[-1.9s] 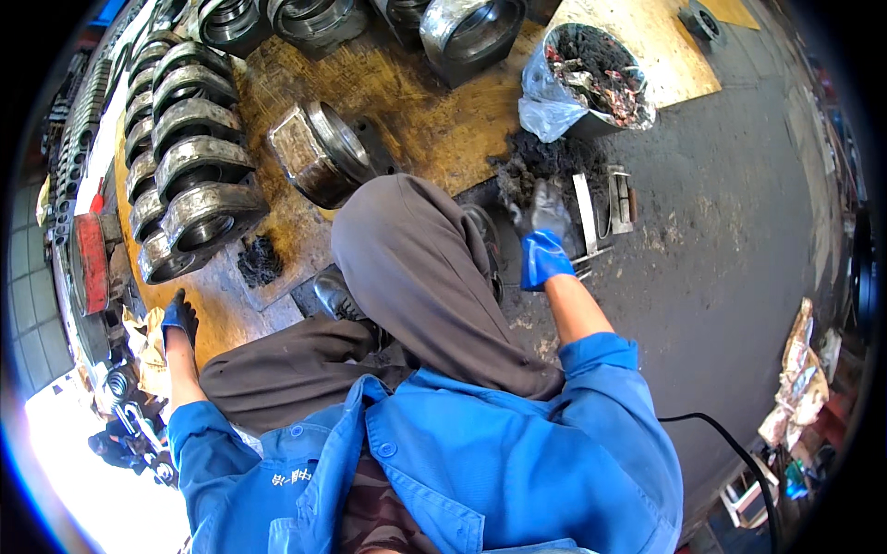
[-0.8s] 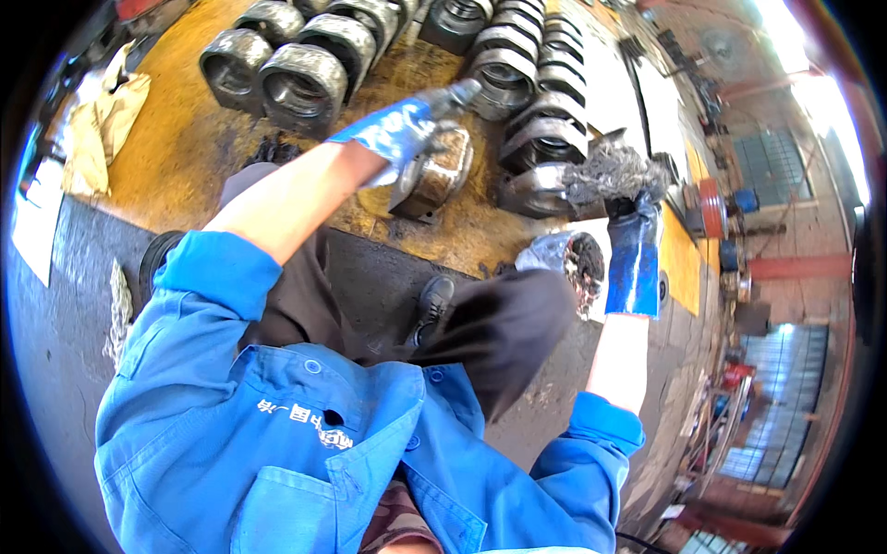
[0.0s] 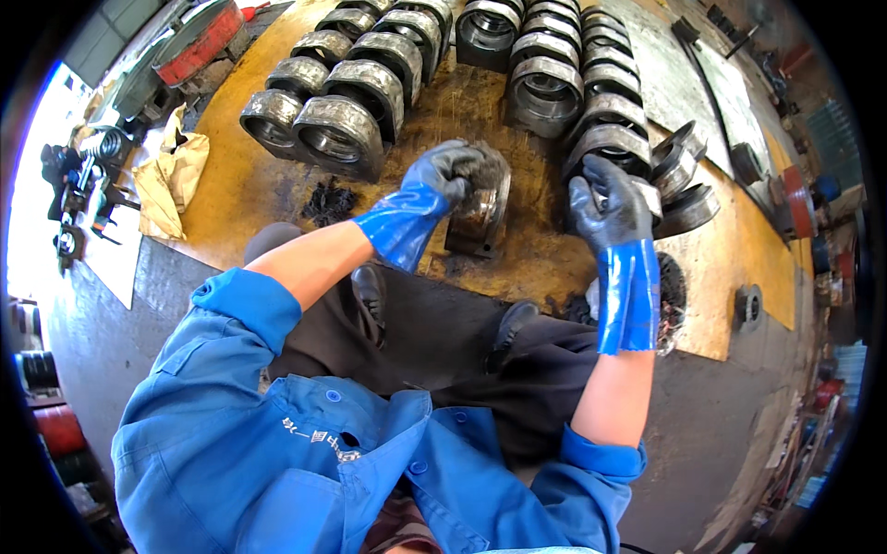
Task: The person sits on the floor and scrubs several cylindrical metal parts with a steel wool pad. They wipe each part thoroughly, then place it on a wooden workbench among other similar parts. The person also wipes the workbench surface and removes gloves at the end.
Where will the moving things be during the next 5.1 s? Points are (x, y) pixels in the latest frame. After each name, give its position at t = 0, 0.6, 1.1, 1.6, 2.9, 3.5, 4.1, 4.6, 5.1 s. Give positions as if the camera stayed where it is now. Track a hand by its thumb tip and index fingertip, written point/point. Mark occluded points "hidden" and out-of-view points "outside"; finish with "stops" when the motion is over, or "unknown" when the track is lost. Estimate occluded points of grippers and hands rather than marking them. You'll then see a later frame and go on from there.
gray steel wool wad: (482, 166) (489, 175) (487, 159) hidden (464, 257) (447, 264) (447, 134) (417, 183) (477, 176)
left hand: (454, 181)/(473, 155) (478, 203)/(498, 178) (468, 152)/(475, 149) (444, 158)/(450, 157) (443, 276)/(463, 267) (429, 274)/(440, 271) (431, 122)/(437, 115) (410, 174)/(414, 163) (481, 185)/(476, 182)
right hand: (570, 183)/(583, 162) (601, 229)/(616, 202) (605, 240)/(618, 217) (603, 241)/(614, 223) (616, 239)/(627, 225) (591, 234)/(599, 225) (570, 206)/(578, 193) (596, 244)/(594, 229) (605, 248)/(604, 235)

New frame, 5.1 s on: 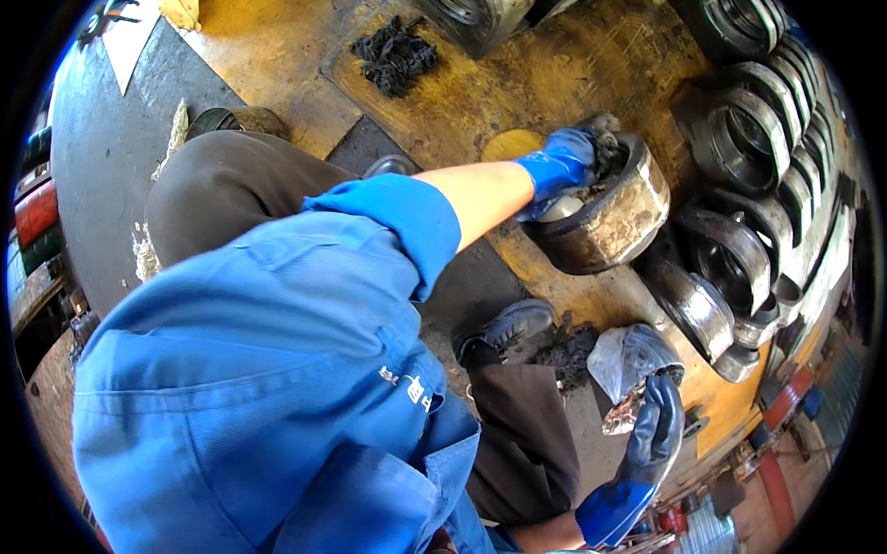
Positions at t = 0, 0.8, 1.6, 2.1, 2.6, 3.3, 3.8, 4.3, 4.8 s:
gray steel wool wad: (604, 145) (548, 104) (684, 154) (712, 184) (597, 111) (559, 153) (518, 223) (603, 180) outside
left hand: (601, 161)/(597, 148) (560, 135)/(570, 149) (679, 328)/(725, 262) (660, 164)/(691, 143) (637, 176)/(661, 153) (643, 192)/(665, 170) (639, 191)/(664, 172) (629, 208)/(627, 164) (682, 219)/(690, 201)
right hand: (652, 407)/(664, 385) (653, 388)/(670, 366) (744, 312)/(740, 266) (747, 331)/(749, 298) (661, 201)/(671, 194) (579, 193)/(572, 188) (552, 246)/(551, 242) (636, 253)/(633, 231) (657, 229)/(695, 195)

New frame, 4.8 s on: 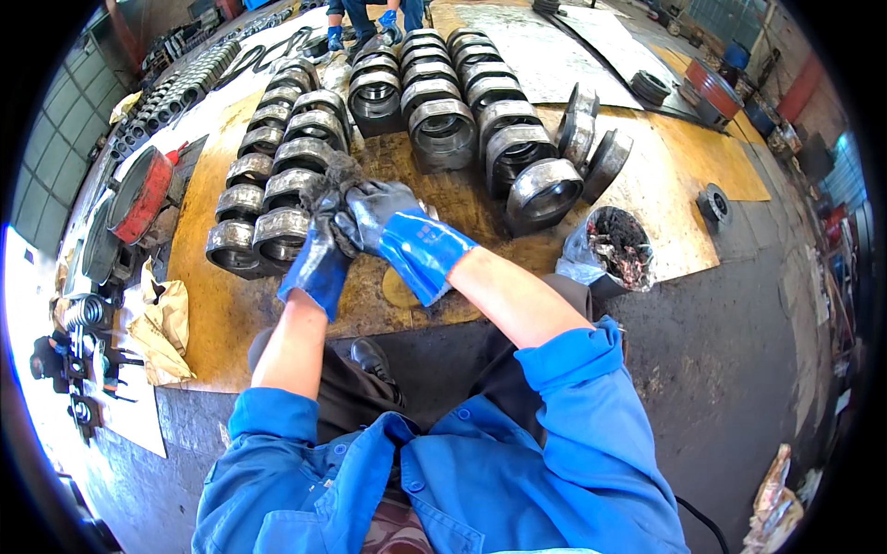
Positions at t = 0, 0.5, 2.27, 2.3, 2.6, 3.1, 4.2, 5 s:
gray steel wool wad: (335, 183) (185, 257) (241, 342) stops
cylindrical metal housing: (421, 248) (421, 248) (421, 244) (424, 243) (420, 242) (441, 205) (448, 164) (451, 161)
left hand: (344, 208)/(360, 201) (186, 296)/(185, 288) (433, 307)/(423, 293) (434, 309)/(425, 296) (433, 314)/(427, 311) (437, 292)/(429, 288) (428, 233)/(421, 234) (328, 189)/(321, 193)
right hand: (342, 216)/(356, 199) (480, 173)/(481, 169) (436, 240)/(454, 232) (435, 239)/(452, 232) (436, 232)/(450, 226) (481, 202)/(482, 200) (466, 192)/(472, 201) (466, 290)/(465, 299)

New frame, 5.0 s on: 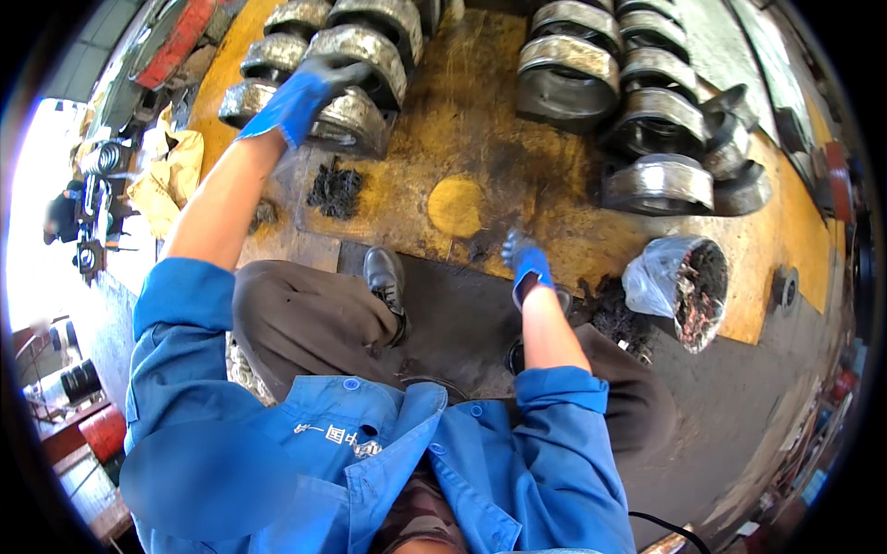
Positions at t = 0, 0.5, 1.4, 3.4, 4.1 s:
round metal pan: (231, 341) (231, 341) (253, 329) (225, 302) (225, 302)
left hand: (371, 68)/(362, 66) (190, 319)/(194, 316) (278, 336)/(296, 325) (325, 373)/(333, 364) (306, 334)/(303, 320)
right hand: (513, 228)/(508, 237) (636, 148)/(617, 132) (648, 190)/(643, 189) (625, 197)/(627, 199) (631, 211)/(633, 204)

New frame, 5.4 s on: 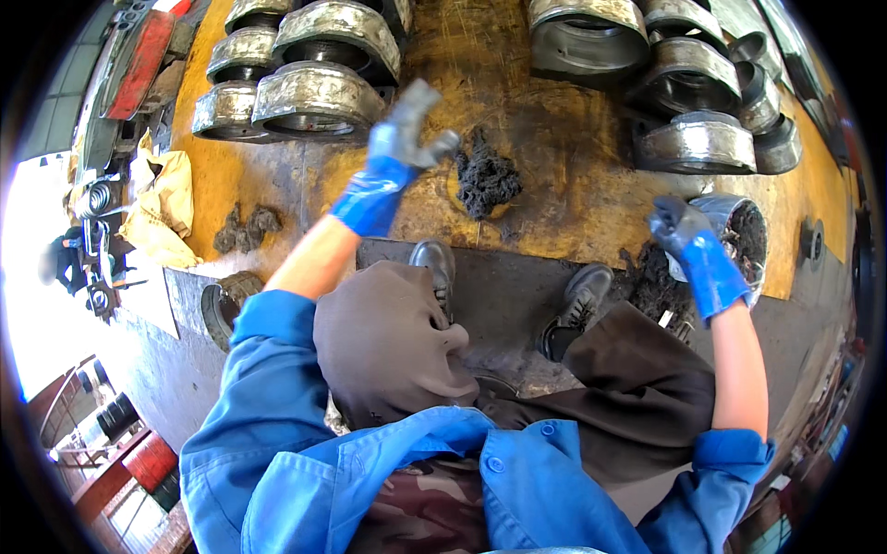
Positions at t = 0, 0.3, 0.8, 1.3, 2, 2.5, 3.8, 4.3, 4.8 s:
black greasy cleaning wad: (485, 177) (485, 177) (467, 120) (435, 74) (471, 67) (493, 73) (495, 168) (503, 164) (607, 126)
left hand: (461, 141)/(436, 91) (331, 57)/(313, 29) (323, 63)/(317, 35) (322, 63)/(317, 38) (341, 60)/(332, 37) (332, 56)/(327, 31) (310, 68)/(302, 43) (328, 60)/(324, 38) (322, 60)/(319, 38)
right hand: (655, 224)/(658, 206) (505, 197)/(516, 152) (458, 138)/(465, 105) (415, 93)/(416, 69) (454, 76)/(451, 55) (477, 85)/(483, 62) (493, 153)/(484, 138) (480, 176)/(486, 147) (586, 113)/(599, 104)

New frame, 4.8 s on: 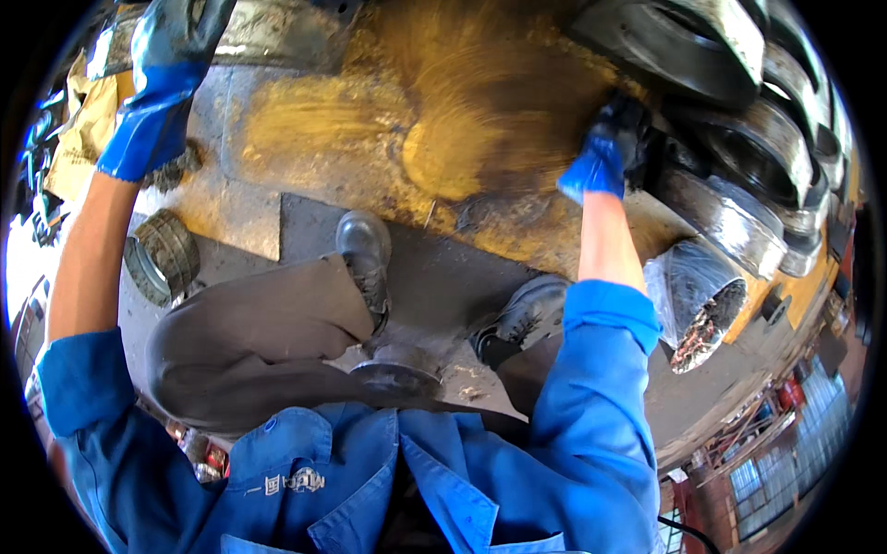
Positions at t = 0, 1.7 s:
black greasy cleaning wad: (632, 127) (444, 212)
right hand: (612, 98)/(632, 94) (425, 229)/(424, 203)

